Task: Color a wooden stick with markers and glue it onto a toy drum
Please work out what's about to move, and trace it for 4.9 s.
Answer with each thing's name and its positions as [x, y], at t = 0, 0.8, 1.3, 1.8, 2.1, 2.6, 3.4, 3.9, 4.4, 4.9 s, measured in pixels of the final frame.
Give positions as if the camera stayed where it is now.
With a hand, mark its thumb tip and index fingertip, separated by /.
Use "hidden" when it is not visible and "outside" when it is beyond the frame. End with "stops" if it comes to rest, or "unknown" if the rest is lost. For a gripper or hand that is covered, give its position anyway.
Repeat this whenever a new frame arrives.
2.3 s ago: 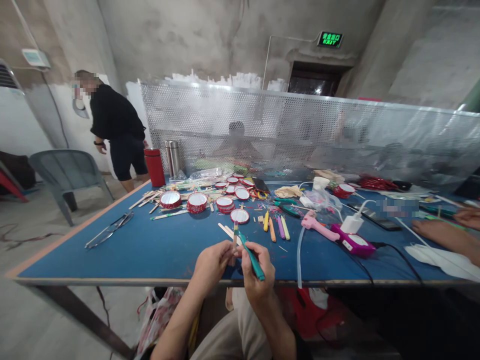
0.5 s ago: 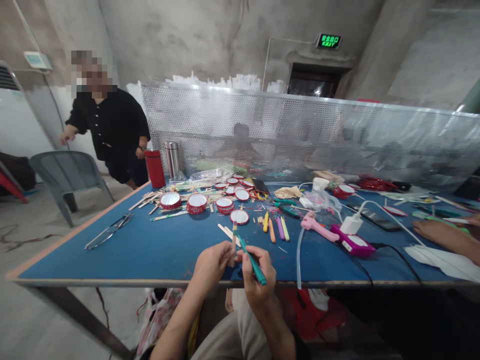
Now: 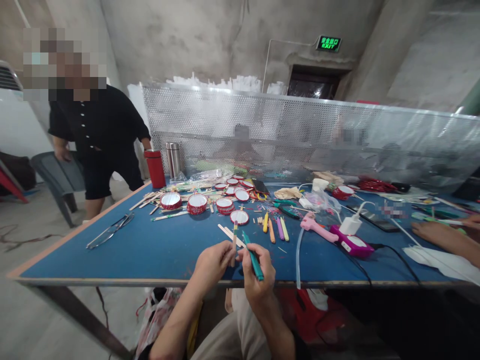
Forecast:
right hand: [248, 254]/[247, 248] [248, 256]/[241, 254] stops

